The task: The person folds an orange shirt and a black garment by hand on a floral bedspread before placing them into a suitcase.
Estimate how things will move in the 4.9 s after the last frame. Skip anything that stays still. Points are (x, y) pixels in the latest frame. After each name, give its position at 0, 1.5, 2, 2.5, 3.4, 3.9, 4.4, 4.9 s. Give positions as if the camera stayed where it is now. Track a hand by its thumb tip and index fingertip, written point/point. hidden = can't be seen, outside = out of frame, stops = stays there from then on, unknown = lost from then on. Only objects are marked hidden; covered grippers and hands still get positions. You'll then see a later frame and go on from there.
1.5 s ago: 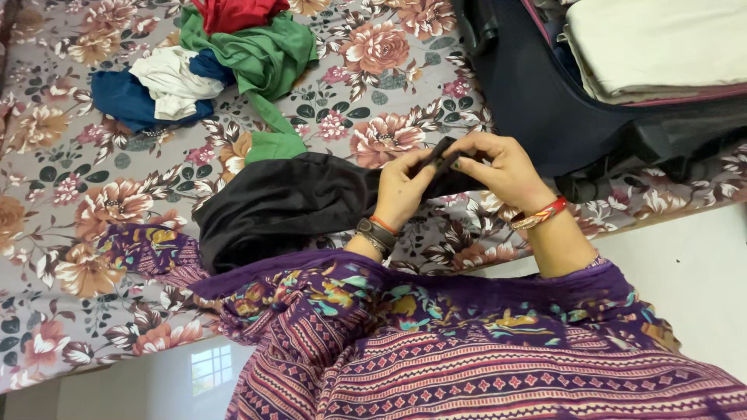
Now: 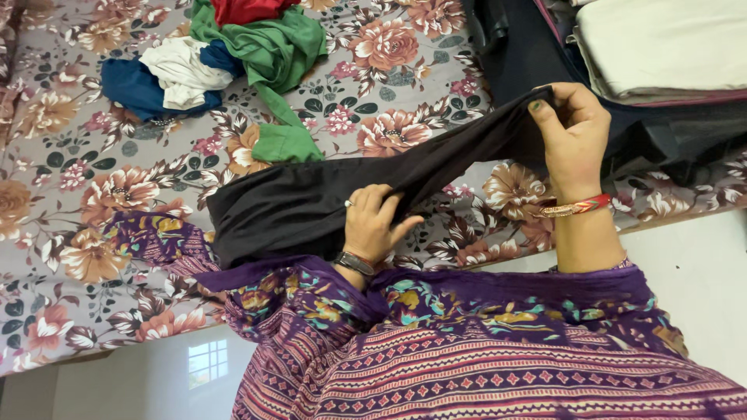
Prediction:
black garment: (344, 201) (336, 223) (335, 222) (338, 222) (337, 222) (338, 221) (337, 220) (329, 221)
left hand: (412, 214)/(397, 196) (332, 211)/(327, 210) (339, 209)/(326, 210) (352, 210)/(343, 204) (350, 218)/(344, 215) (345, 208)/(337, 208) (356, 205)/(339, 192) (424, 166)/(423, 163)
right hand: (534, 102)/(542, 94) (453, 165)/(459, 158) (443, 168)/(448, 150) (444, 163)/(448, 156) (445, 179)/(458, 175) (450, 149)/(452, 145) (441, 161)/(443, 154) (445, 178)/(444, 164)

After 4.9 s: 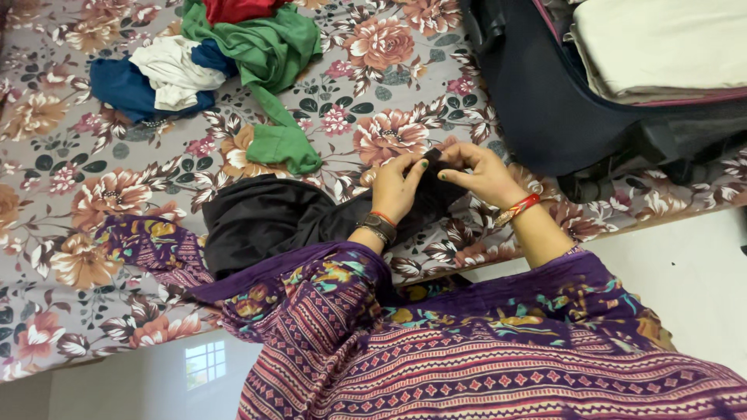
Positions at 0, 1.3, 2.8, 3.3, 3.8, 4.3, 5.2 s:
black garment: (327, 222) (336, 222) (311, 172) (320, 188) (323, 192) stops
left hand: (423, 165)/(421, 162) (361, 204)/(353, 205) (225, 146)/(220, 138) (265, 223)/(275, 211) (357, 182)/(350, 160) (357, 174)/(336, 152) (376, 177)/(375, 149)
right hand: (443, 177)/(442, 163) (434, 166)/(437, 149) (499, 82)/(502, 73) (490, 183)/(485, 176) (466, 152)/(469, 138) (472, 140)/(474, 137) (448, 158)/(438, 139)

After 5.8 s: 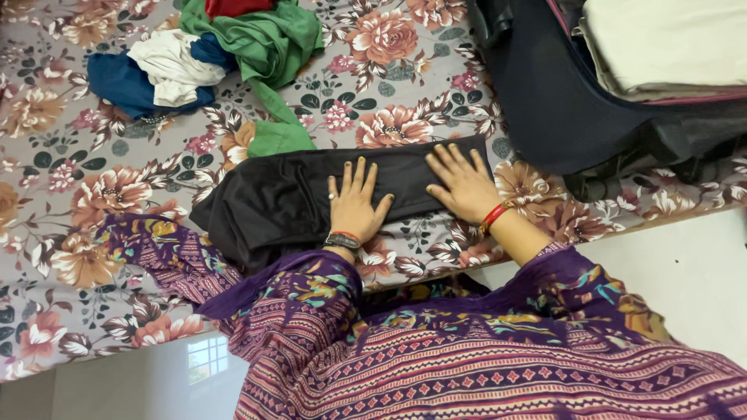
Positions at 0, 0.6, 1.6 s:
black garment: (327, 192) (329, 192) (364, 202)
left hand: (392, 198)/(374, 161) (398, 197)/(374, 164) (411, 185)/(410, 168)
right hand: (432, 186)/(435, 151) (470, 166)/(472, 162) (517, 110)/(520, 93)

